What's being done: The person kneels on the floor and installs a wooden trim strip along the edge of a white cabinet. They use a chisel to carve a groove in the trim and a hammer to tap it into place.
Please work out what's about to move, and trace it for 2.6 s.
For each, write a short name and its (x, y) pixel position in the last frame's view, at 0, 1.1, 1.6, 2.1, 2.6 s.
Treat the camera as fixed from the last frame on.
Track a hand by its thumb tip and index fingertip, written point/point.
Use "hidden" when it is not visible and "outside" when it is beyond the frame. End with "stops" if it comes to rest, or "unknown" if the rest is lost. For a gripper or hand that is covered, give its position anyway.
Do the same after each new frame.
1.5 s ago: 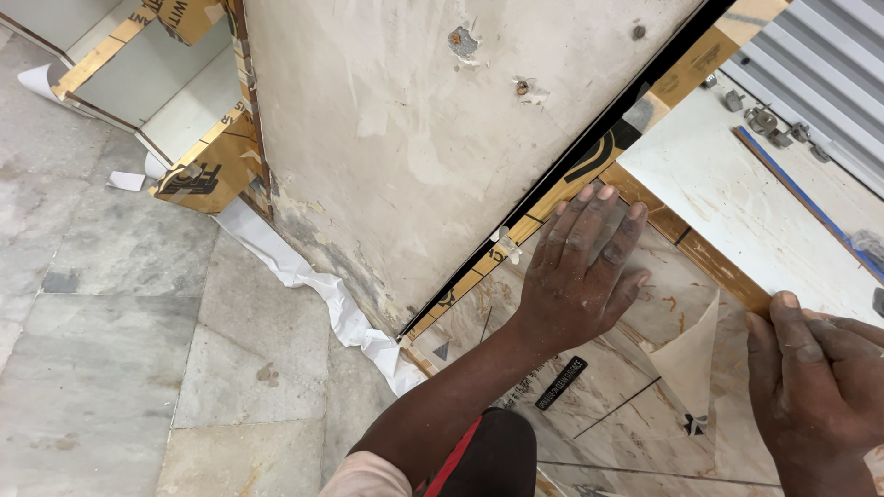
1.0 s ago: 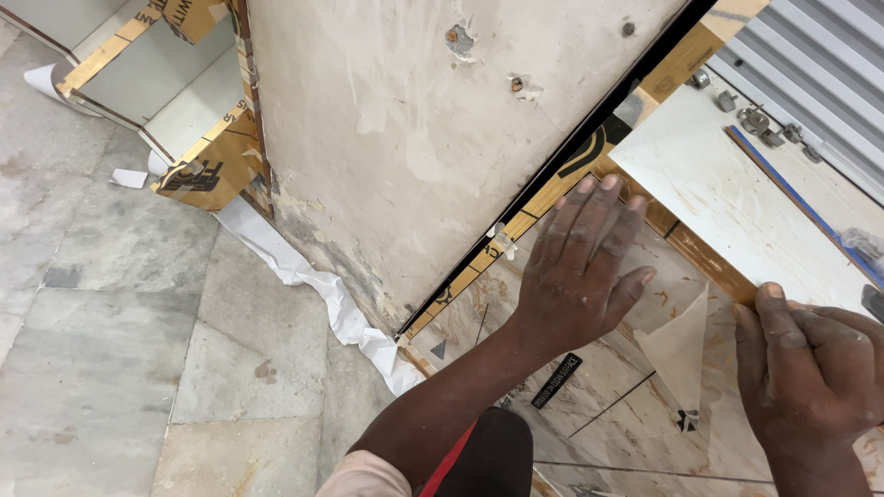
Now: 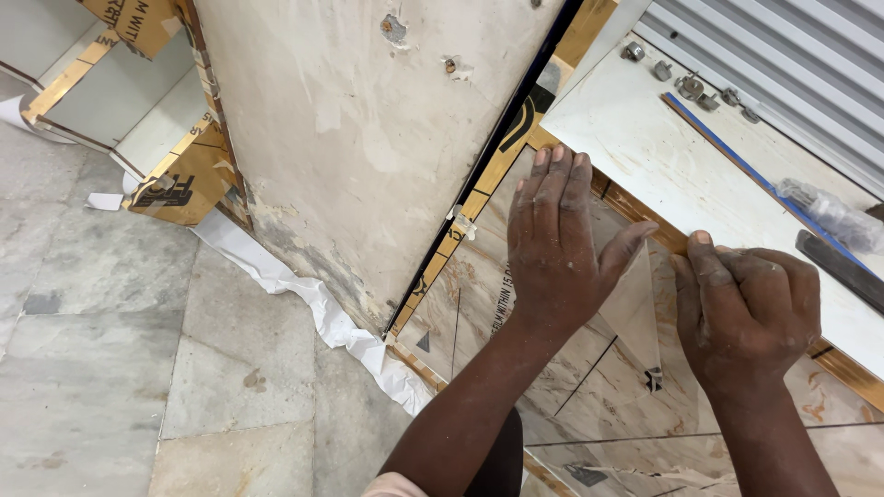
long trim strip, white with yellow film: (677, 242) (815, 343) (805, 365) (831, 403) (848, 419)
left hand: (653, 228)/(579, 157) (655, 242)/(548, 148) (583, 238)/(518, 158) (554, 218)/(504, 175) (565, 231)/(539, 226)
right hand: (680, 252)/(695, 248) (676, 262)/(705, 233) (870, 387)/outside outside outside

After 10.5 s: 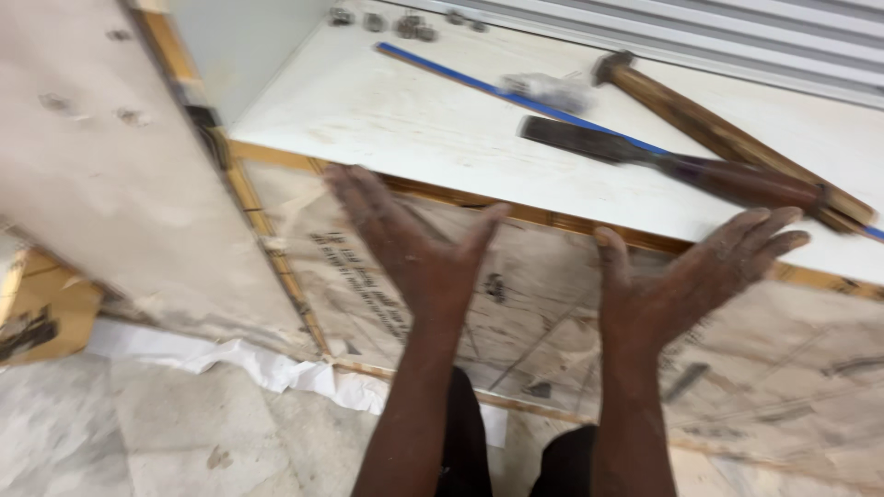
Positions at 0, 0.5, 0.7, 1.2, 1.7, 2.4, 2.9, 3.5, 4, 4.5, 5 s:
long trim strip, white with yellow film: (566, 222) (429, 214) (405, 199) (361, 181) (321, 170) (314, 174) (314, 179) (514, 211) (629, 248) (603, 384) (695, 483)
left hand: (504, 209)/(355, 172) (451, 194)/(302, 152) (439, 193)/(287, 148) (424, 182)/(279, 142) (380, 186)/(300, 153) (314, 179)/(286, 144) (306, 161)/(296, 161) (360, 177)/(353, 160) (364, 177)/(360, 169) (373, 284)/(357, 262) (433, 364)/(437, 349)
right hand: (606, 234)/(769, 231) (533, 201)/(571, 154) (526, 201)/(544, 161) (455, 184)/(447, 141) (413, 167)/(417, 146) (411, 166)/(413, 148) (404, 167)/(415, 155) (387, 179)/(399, 147) (395, 190)/(405, 145) (410, 288)/(406, 252) (476, 401)/(481, 373)

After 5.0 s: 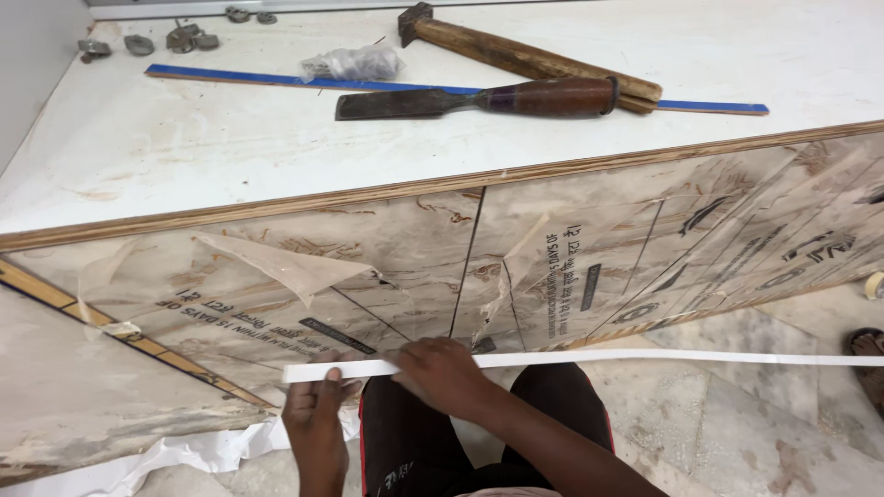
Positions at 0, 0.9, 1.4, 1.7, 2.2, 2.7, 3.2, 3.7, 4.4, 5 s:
long trim strip, white with yellow film: (580, 356) (614, 367) (532, 379) (511, 385) (511, 385) (511, 385) (511, 385) hidden hidden hidden
wide chisel with brown handle: (478, 99) (478, 99) (459, 92) (527, 74) (530, 246) (509, 249) (504, 244) (505, 247) (569, 230) (577, 220)
left hand: (334, 371)/(335, 354) (383, 364)/(371, 355) (492, 372)/(485, 361) (484, 331)/(474, 309) (544, 245)/(514, 260) (512, 227)/(478, 253) (508, 220)/(477, 251) (507, 225)/(477, 255) (548, 213)/(517, 252) (547, 206)/(538, 232)
right hand: (394, 382)/(388, 355) (490, 337)/(500, 327) (485, 108)/(497, 65) (552, 127)/(588, 94) (525, 290)/(537, 265) (512, 282)/(511, 264) (506, 274)/(505, 254) (507, 280)/(505, 261) (579, 259)/(588, 233) (591, 249)/(601, 225)

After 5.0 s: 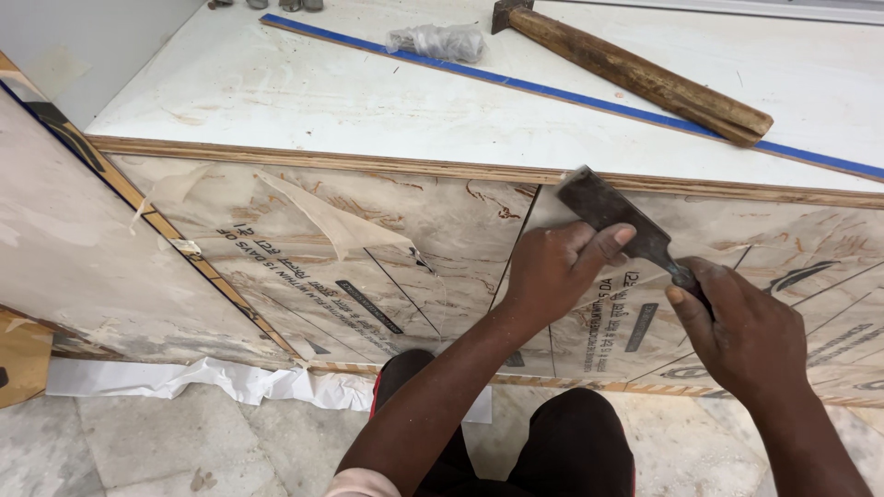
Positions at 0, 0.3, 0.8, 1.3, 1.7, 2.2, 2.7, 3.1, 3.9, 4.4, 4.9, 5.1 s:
wide chisel with brown handle: (659, 257) (660, 260) (660, 257) (659, 257) (655, 257) (660, 259) (668, 261) (663, 259) (662, 257) (677, 259) (641, 212) (603, 209)
left hand: (625, 234)/(609, 260) (626, 236)/(606, 267) (631, 233)/(609, 263) (630, 236)/(616, 261) (630, 235)/(623, 252) (630, 237)/(618, 259) (628, 241)/(627, 244) (625, 237)/(630, 242) (625, 237)/(629, 240) (638, 250)/(632, 246) (588, 214)/(598, 224) (555, 205)/(566, 216)
right hand: (667, 292)/(687, 269) (667, 294)/(687, 271) (665, 292)/(686, 268) (667, 294)/(689, 273) (666, 294)/(687, 272) (668, 296)/(690, 276) (671, 295)/(693, 275) (672, 297)/(695, 274) (674, 296)/(697, 276) (688, 298)/(710, 276) (661, 254)/(666, 244) (623, 245)/(639, 227)

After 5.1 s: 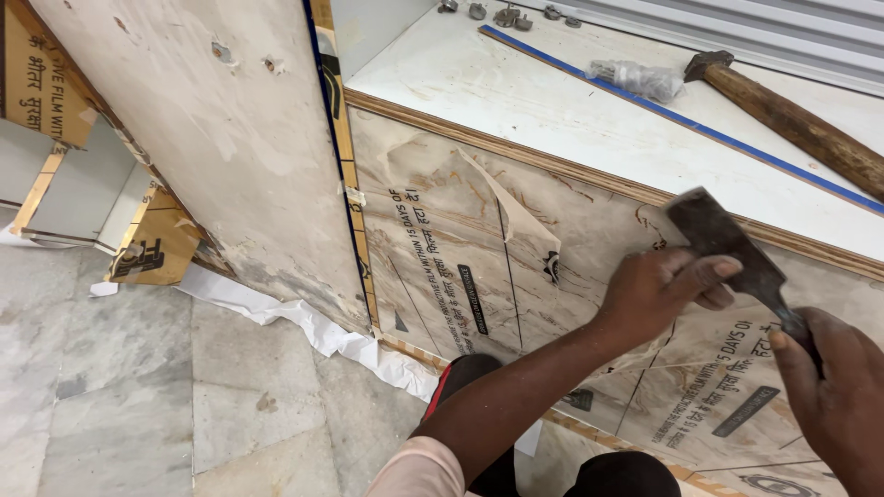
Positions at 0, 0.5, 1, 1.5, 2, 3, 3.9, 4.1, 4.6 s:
wide chisel with brown handle: (769, 293) (770, 301) (725, 277) (637, 229) (571, 196) (533, 174) (520, 174) (531, 183) (506, 173)
left hand: (727, 270)/(725, 286) (730, 268)/(721, 294) (687, 246)/(681, 269) (594, 201)/(608, 220) (525, 166)/(545, 191) (489, 149)/(512, 176) (479, 151)/(507, 177) (482, 153)/(506, 177) (469, 151)/(499, 172)
right hand: (776, 337)/(800, 326) (776, 342)/(808, 327) (737, 319)/(769, 303) (657, 277)/(688, 254) (592, 240)/(618, 215) (555, 219)/(581, 192) (546, 223)/(570, 198) (549, 228)/(573, 202) (535, 224)/(558, 200)

